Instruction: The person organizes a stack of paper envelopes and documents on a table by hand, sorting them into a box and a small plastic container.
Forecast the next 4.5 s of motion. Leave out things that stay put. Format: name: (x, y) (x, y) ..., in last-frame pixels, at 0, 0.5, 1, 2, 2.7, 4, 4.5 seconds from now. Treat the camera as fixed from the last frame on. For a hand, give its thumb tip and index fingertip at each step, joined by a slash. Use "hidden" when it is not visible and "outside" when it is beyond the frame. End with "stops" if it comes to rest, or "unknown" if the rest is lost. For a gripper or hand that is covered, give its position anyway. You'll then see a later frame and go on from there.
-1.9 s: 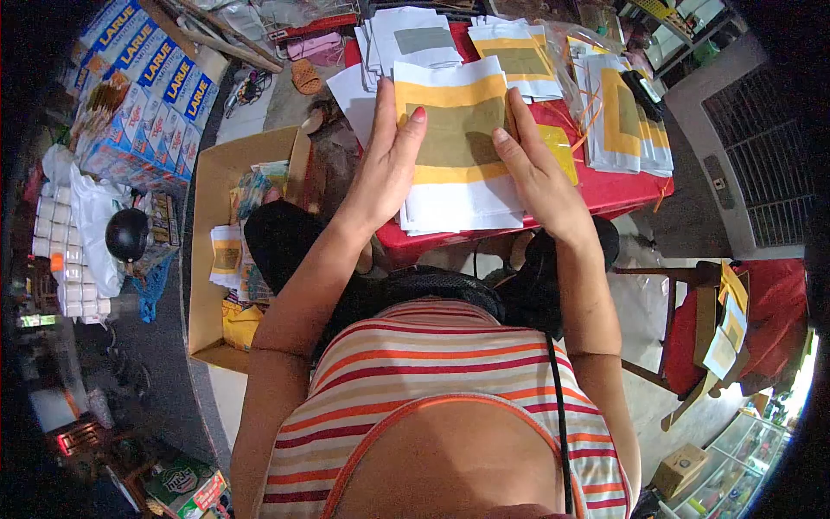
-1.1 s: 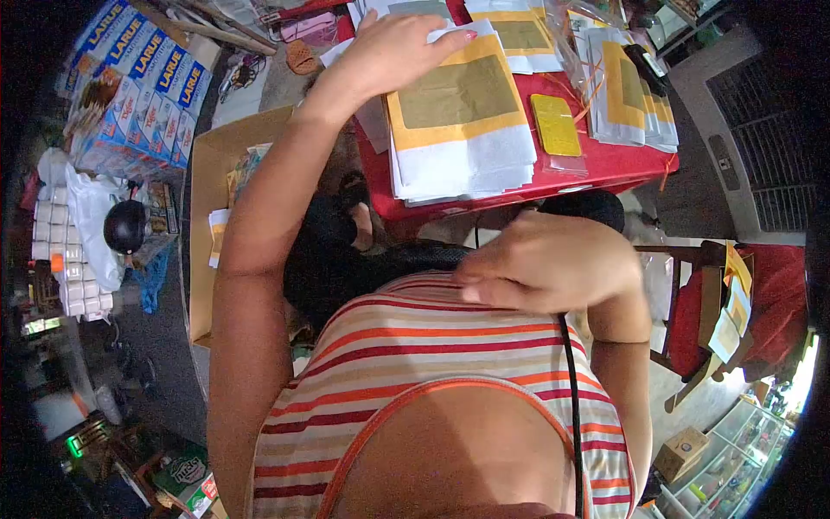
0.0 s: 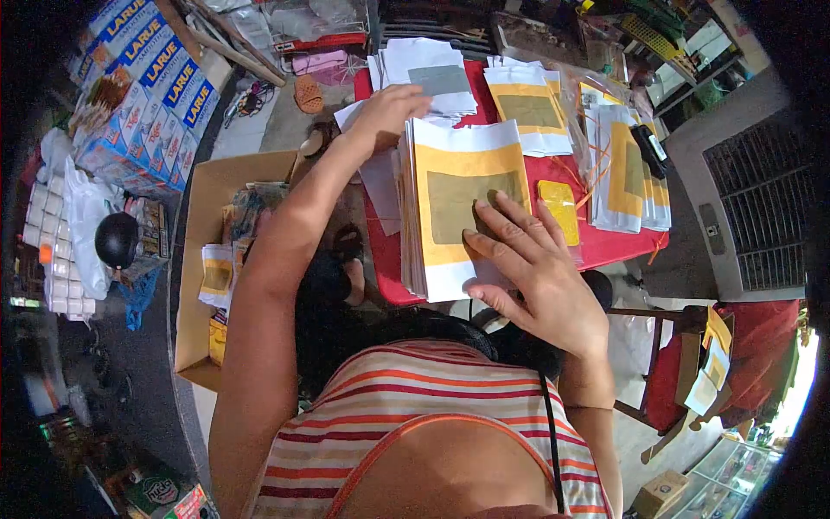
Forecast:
white sheet with silver patch: (432, 78) (435, 76) (472, 65) (491, 212) (443, 276) hidden hidden
yellow sheet with gold patch: (529, 110) (529, 110) (529, 110) (574, 102) (491, 205) (471, 210) (479, 212)
left hand: (423, 114)/(429, 94) (410, 78)/(415, 75) (394, 81)/(401, 67) (478, 266)/(489, 214) (448, 203)/(434, 169) (443, 192)/(405, 132) (468, 168)/(440, 110)

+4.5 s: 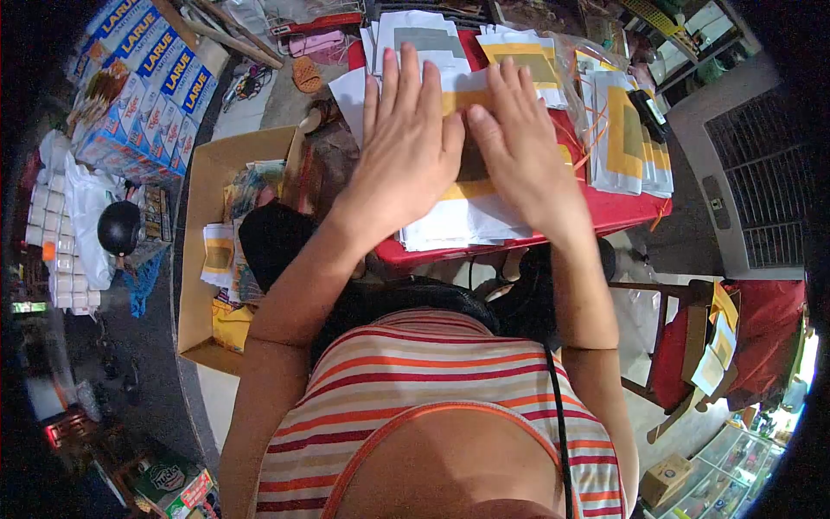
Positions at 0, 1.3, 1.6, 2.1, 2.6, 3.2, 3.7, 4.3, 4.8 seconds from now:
yellow sheet with gold patch: (467, 156) (455, 158) (446, 158) (446, 158) (446, 158) hidden hidden hidden hidden
white sheet with silver patch: (421, 39) (421, 39) (421, 39) (420, 43) (401, 26) (451, 146) (458, 156) stops
yellow sheet with gold patch: (525, 64) (525, 64) (525, 64) (525, 64) (525, 64) (525, 64) (522, 66) (545, 48) (504, 127)
left hand: (454, 114)/(424, 62) (450, 144)/(423, 91) (384, 61)/(367, 27) (400, 75)/(403, 57) (364, 32)/(368, 30) (422, 218)/(443, 193) (442, 258)/(448, 211) (430, 164)/(444, 158) (432, 164)/(435, 148)
right hand: (476, 113)/(499, 69) (471, 144)/(485, 97) (464, 174)/(478, 114) unknown

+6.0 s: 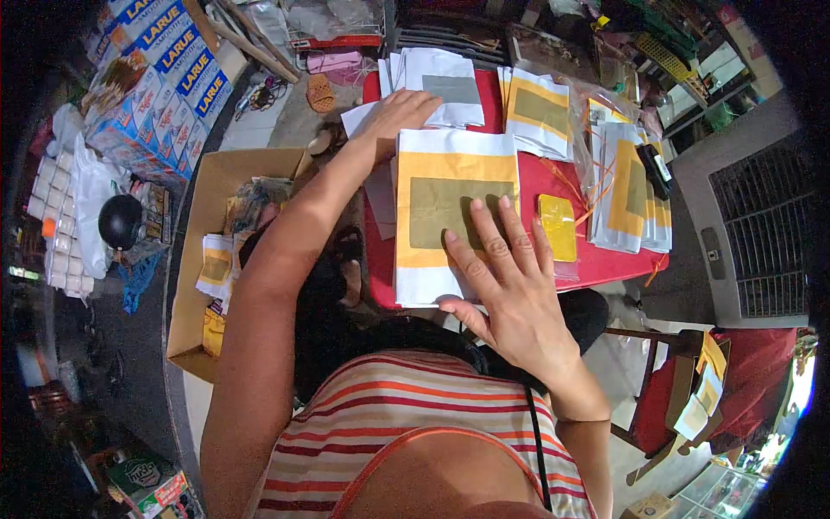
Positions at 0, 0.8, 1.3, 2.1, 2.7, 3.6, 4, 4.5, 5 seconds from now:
white sheet with silver patch: (444, 88) (425, 54) (458, 207) (461, 219) hidden hidden hidden hidden hidden
yellow sheet with gold patch: (539, 112) (539, 112) (538, 109) (586, 114) (460, 220) (459, 220) (459, 220) hidden hidden
white sheet with silver patch: hidden (439, 92) (439, 92) (439, 92) (439, 92) (431, 84) (388, 54) (490, 241) (469, 249)
left hand: (429, 129)/(439, 98) (353, 86)/(367, 68) (418, 286)/(446, 247) (434, 314)/(447, 271) (365, 226)/(360, 205) (412, 91)/(413, 90) (348, 101)/(349, 94) (455, 294)/(468, 275) (459, 344)/(487, 288)
right hand: (445, 305)/(456, 238) (468, 312)/(475, 247) (518, 144)/(533, 107) (621, 139)/(612, 123) (452, 308)/(464, 244) (439, 325)/(461, 252) (451, 318)/(472, 251) (533, 153)/(542, 121) (553, 143)/(553, 133)

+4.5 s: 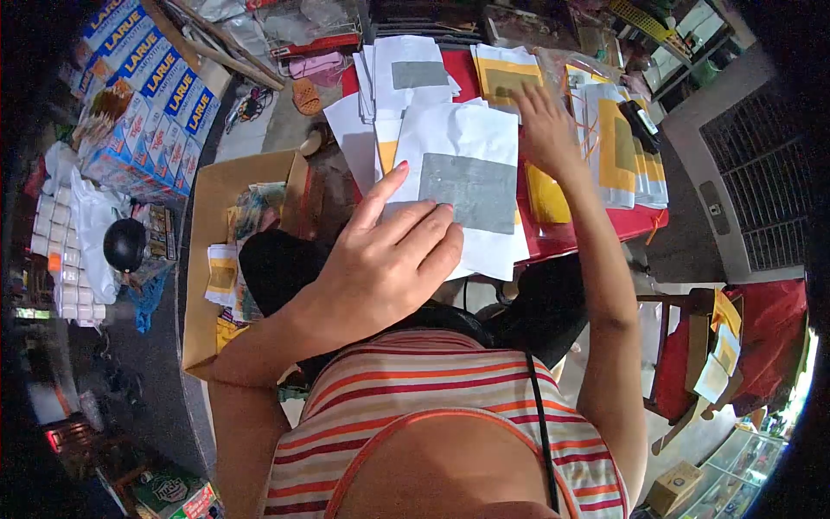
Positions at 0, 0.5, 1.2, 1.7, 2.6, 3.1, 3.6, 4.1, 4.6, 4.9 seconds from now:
white sheet with silver patch: (458, 191) (440, 203) (453, 218) hidden hidden hidden hidden hidden hidden hidden
yellow sheet with gold patch: (510, 83) (516, 77) (524, 158) (438, 197) (449, 186) (451, 175) (450, 191) stops
left hand: (439, 255)/(449, 234) (450, 306)/(469, 244) (434, 245)/(451, 204) (393, 184)/(362, 127) (396, 134)/(388, 107) (454, 120)/(435, 100) (446, 117)/(420, 71) (442, 149)/(415, 114) (437, 157)/(419, 120) (440, 159)/(417, 114)
right hand: (513, 121)/(515, 88) (532, 110)/(531, 100) (591, 187)/(596, 146) (509, 228)/(529, 163) (547, 153)/(532, 124) (478, 332)/(469, 310) (450, 161)/(459, 115) (460, 157)/(470, 123) (467, 164)/(473, 130) (456, 166)/(460, 119)

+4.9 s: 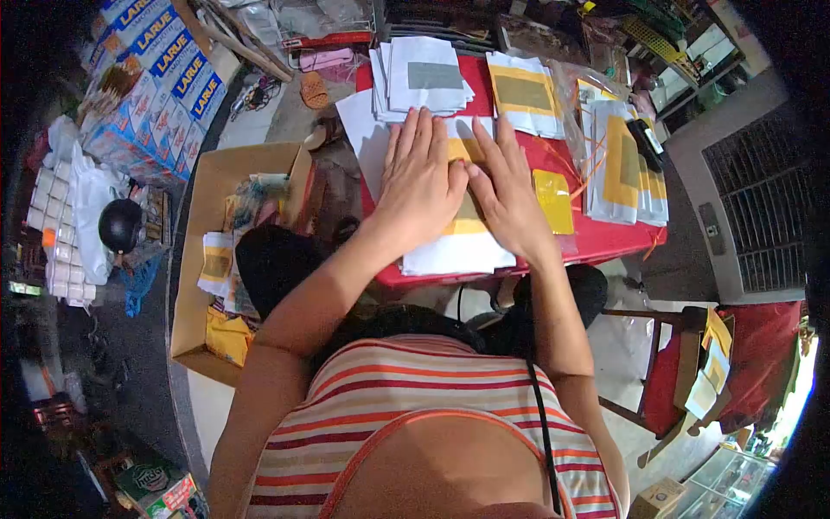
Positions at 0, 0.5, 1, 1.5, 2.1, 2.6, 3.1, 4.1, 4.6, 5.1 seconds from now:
white sheet with silver patch: (428, 75) (428, 75) (433, 75) (447, 41) (462, 188) (467, 194) (467, 194) hidden hidden hidden
yellow sheet with gold patch: (524, 92) (524, 92) (524, 92) (524, 92) (524, 92) (523, 99) (573, 90) (453, 186) stops
white sheet with silver patch: hidden hidden hidden hidden (435, 72) (435, 72) (435, 72) (426, 71) (415, 46) (452, 193)
left hand: (454, 162)/(435, 115) (396, 102)/(413, 72) (406, 86)/(410, 72) (385, 65)/(393, 52) (418, 258)/(461, 227) (448, 279)/(467, 227) (469, 214)/(469, 200) (414, 108)/(421, 91) (386, 51)/(388, 47) (457, 272)/(463, 259)
right hand: (470, 169)/(477, 124) (462, 194)/(476, 142) (463, 192)/(481, 140) (506, 216)/(539, 140) (601, 159)/(607, 115) (526, 133)/(521, 100) (623, 104)/(612, 87) (412, 290)/(442, 207) (431, 296)/(456, 215) (509, 124)/(528, 93)

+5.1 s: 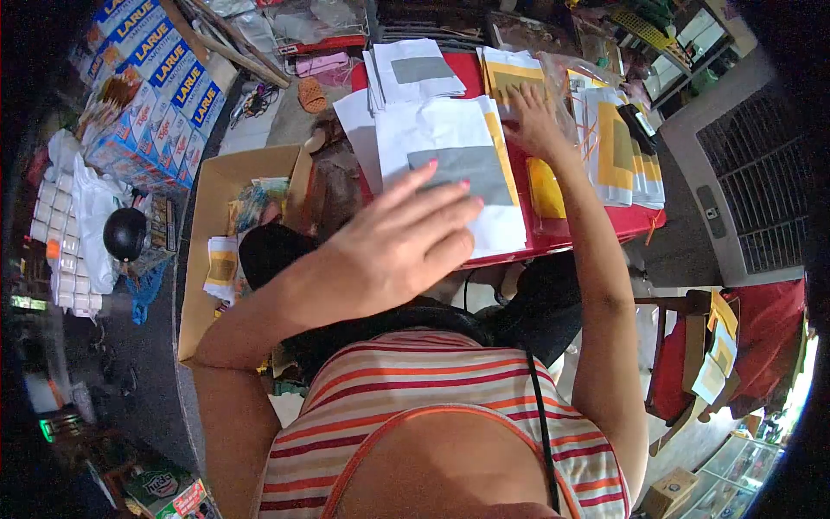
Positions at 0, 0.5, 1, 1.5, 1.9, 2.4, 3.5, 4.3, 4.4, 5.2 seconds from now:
yellow sheet with gold patch: (516, 86) (518, 77) (569, 88) (513, 62) (542, 68) (354, 198) (411, 157) (324, 170) (314, 190) (351, 175)
left hand: (452, 248)/(457, 236) (441, 240)/(447, 230) (451, 243)/(458, 210) (446, 252)/(455, 224) (445, 221)/(457, 176) (380, 159)/(407, 132) (433, 163)/(414, 111) (434, 166)/(391, 124) (434, 169)/(389, 142) (418, 182)/(402, 136)
right hand: (502, 115)/(517, 84) (538, 109)/(535, 87) (644, 70)/(627, 52) (538, 103)/(527, 80) (592, 64)/(591, 41) (518, 205)/(493, 142) (486, 160)/(493, 107) (465, 179)/(478, 129) (479, 170)/(491, 126) (468, 176)/(487, 134)

